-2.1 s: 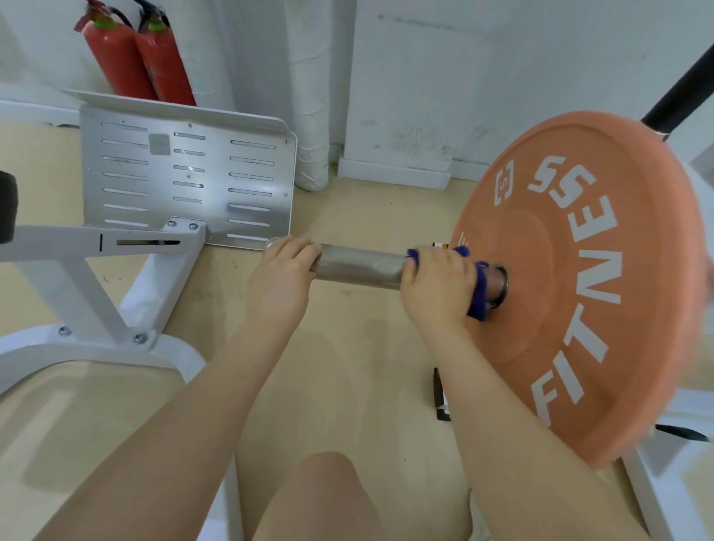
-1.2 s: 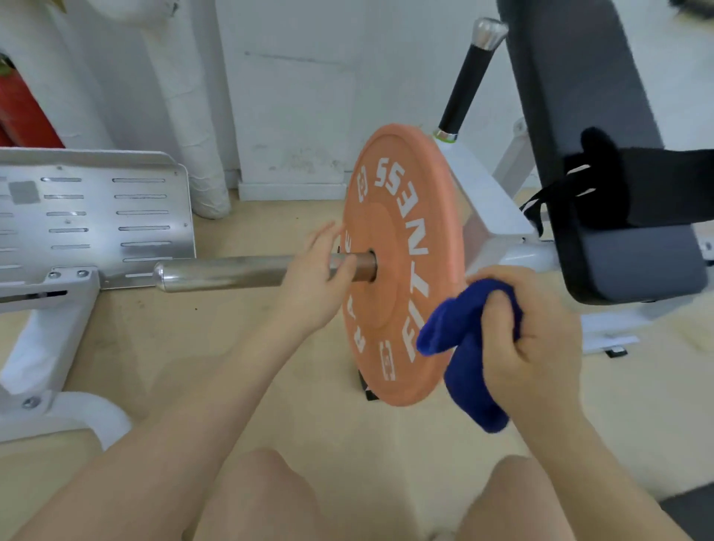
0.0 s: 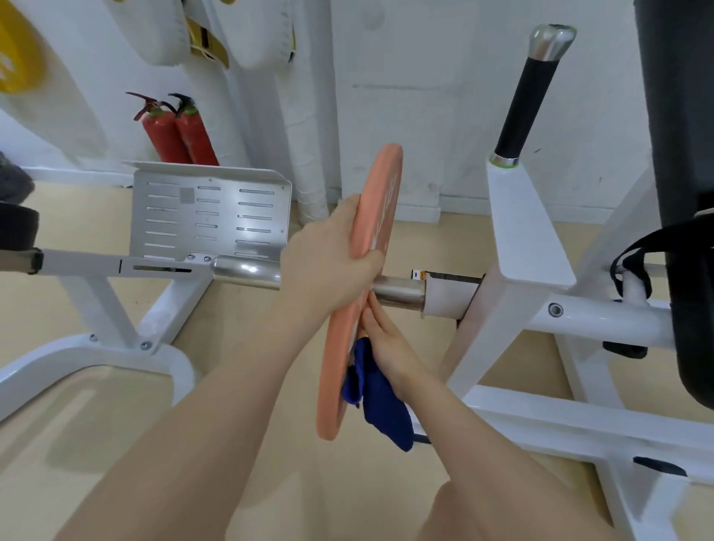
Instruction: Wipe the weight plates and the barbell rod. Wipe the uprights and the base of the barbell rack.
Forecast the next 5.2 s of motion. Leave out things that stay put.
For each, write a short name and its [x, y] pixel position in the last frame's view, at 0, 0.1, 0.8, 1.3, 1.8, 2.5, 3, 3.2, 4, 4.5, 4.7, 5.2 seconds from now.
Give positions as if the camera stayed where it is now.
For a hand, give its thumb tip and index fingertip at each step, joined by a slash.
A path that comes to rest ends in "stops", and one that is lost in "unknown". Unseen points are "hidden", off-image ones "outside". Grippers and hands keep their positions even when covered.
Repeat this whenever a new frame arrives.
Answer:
blue cleaning cloth: [379, 396] [350, 387] [342, 272] [399, 270] [394, 278] [406, 278] [419, 287] [423, 275] [422, 338] [399, 301] [462, 248] [677, 144]
orange weight plate: [357, 290] [331, 286] [303, 282] [293, 272] stops
left hand: [378, 247]/[367, 189] [347, 248]/[338, 188] [295, 286]/[297, 226] [344, 313]/[349, 270] [341, 318]/[343, 269] [345, 321]/[336, 274] [374, 323]/[388, 273] [373, 323]/[388, 273] [399, 271]/[410, 275] [380, 201]/[390, 216] [387, 189]/[404, 168] [514, 165]/[518, 164]
right hand: [361, 304]/[358, 285] [333, 299]/[331, 280] [330, 241]/[335, 238] [386, 306]/[383, 287] [375, 302]/[369, 281] [415, 300]/[404, 273] [427, 337]/[424, 292] [435, 298]/[433, 268] [427, 272]/[404, 272] [399, 333]/[405, 318] [493, 250]/[488, 253] [675, 120]/[712, 117]

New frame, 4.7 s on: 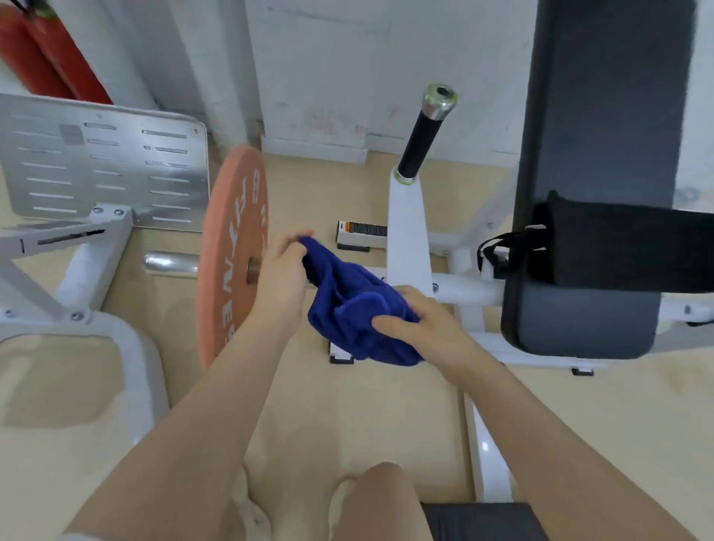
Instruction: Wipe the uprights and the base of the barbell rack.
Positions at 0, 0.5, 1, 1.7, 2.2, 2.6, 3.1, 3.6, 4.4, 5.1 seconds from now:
blue cleaning cloth: [353, 307] [495, 222] [393, 184] [417, 211] [407, 218] [399, 223] [382, 234] [380, 239] [385, 244] [403, 203]
left hand: [303, 245]/[315, 235] [395, 230]/[402, 217] [381, 188]/[393, 183] [386, 206]/[392, 187] [389, 199]/[389, 193] [374, 185]/[386, 202] [372, 213]/[389, 211] [346, 232]/[362, 229] [356, 238]/[370, 237] [392, 277]/[387, 243]
right hand: [369, 318]/[367, 316] [496, 207]/[520, 200] [385, 220]/[388, 202] [405, 205]/[406, 199] [398, 220]/[407, 210] [423, 273]/[400, 233] [401, 250]/[384, 245] [375, 237]/[384, 233] [377, 265]/[375, 246] [400, 227]/[417, 199]

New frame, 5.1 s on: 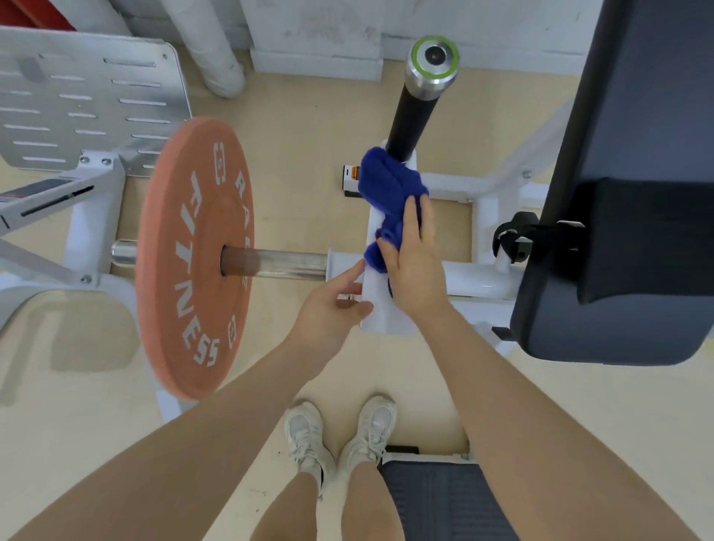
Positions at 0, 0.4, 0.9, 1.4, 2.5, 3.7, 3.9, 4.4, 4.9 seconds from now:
blue cleaning cloth: [390, 199] [409, 208] [379, 274] [389, 298] [421, 332] [346, 299] [367, 302] [379, 344] [385, 333]
left hand: [368, 302]/[366, 257] [360, 306]/[370, 260] [335, 322]/[359, 295] [333, 332]/[362, 310] [360, 312]/[368, 290] [300, 307]/[327, 293] [316, 316]/[333, 299] [359, 325]/[363, 294] [355, 321]/[363, 292]
right hand: [384, 233]/[411, 192] [388, 255]/[402, 222] [367, 332]/[385, 287] [385, 335]/[423, 304] [408, 331]/[414, 319] [369, 316]/[367, 303] [370, 328]/[363, 311] [397, 319]/[392, 297] [378, 320]/[402, 314]

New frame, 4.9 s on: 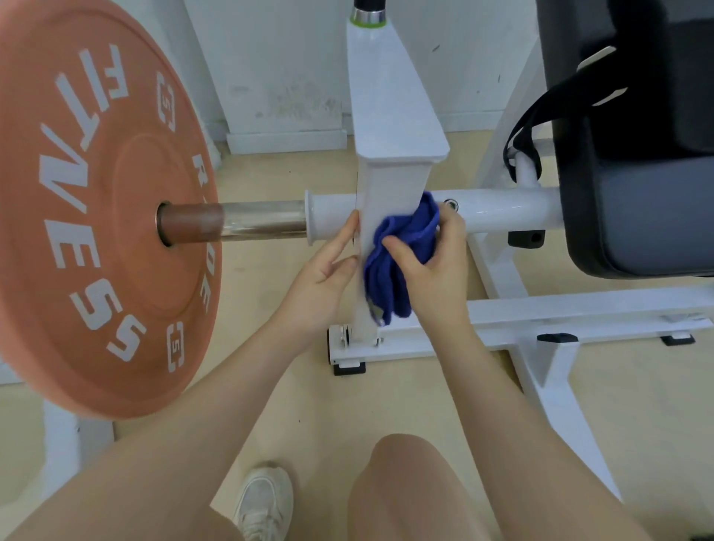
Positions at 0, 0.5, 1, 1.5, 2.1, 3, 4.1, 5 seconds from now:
blue cleaning cloth: [402, 252] [387, 278] [377, 304] [376, 313] [359, 264] [369, 298] [359, 338] [371, 326]
left hand: [354, 261]/[359, 212] [351, 286]/[357, 242] [337, 304]/[354, 269] [343, 324]/[355, 275] [302, 315]/[324, 263] [304, 323]/[321, 289] [303, 339]/[321, 311] [348, 325]/[353, 280]
right hand: [387, 238]/[421, 201] [373, 268]/[393, 238] [362, 299]/[380, 286] [371, 313]/[379, 295] [365, 270]/[339, 248] [368, 331]/[375, 320] [359, 360]/[359, 355] [382, 331]/[386, 289]

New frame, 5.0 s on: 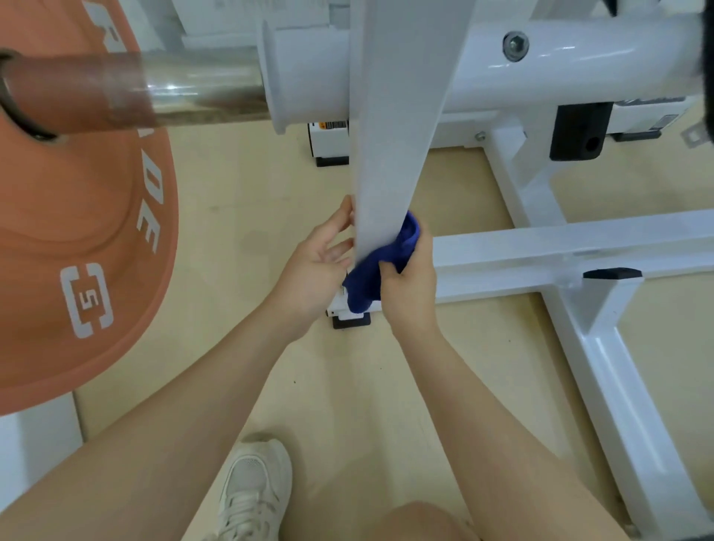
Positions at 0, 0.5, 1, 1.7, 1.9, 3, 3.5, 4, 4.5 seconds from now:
blue cleaning cloth: [379, 264] [430, 116] outside [389, 231] [408, 203] [463, 242] [448, 246] [460, 251] [512, 246]
left hand: [347, 263]/[351, 198] [332, 191]/[347, 149] [336, 64]/outside [350, 100]/outside [337, 129]/[352, 3] [377, 257]/[356, 223] [375, 257]/[362, 224] [375, 257]/[362, 228] [374, 257]/[365, 231]
right hand: [394, 270]/[399, 211] [426, 85]/[475, 7] outside [391, 204]/[404, 173] [409, 179]/[420, 136] [429, 256]/[418, 237] [440, 271]/[422, 235] [456, 290]/[458, 239] [509, 276]/[516, 227]

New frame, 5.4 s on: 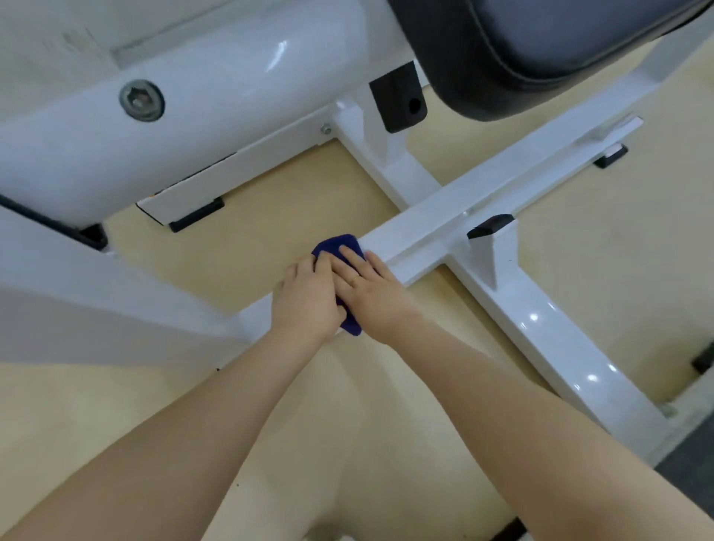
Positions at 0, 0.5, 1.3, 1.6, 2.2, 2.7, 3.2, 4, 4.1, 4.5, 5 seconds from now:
blue cleaning cloth: [339, 268] [369, 245] [436, 208] [386, 234] [443, 206] [474, 186] [491, 174] [485, 174] [495, 169] [550, 144] [571, 129]
left hand: [339, 296]/[326, 248] [349, 279]/[333, 265] [352, 286]/[331, 256] [348, 284]/[330, 257] [344, 283]/[324, 256] [456, 235]/[439, 180] [457, 212]/[439, 187] [457, 211]/[440, 190] [456, 209]/[442, 191] [546, 162]/[538, 131] [554, 151]/[534, 134]
right hand: [342, 297]/[323, 250] [380, 263]/[366, 217] [437, 234]/[434, 183] [394, 256]/[377, 210] [443, 232]/[435, 178] [477, 207]/[468, 156] [500, 202]/[486, 148] [490, 198]/[478, 150] [500, 195]/[492, 146] [540, 161]/[540, 116] [571, 150]/[563, 114]

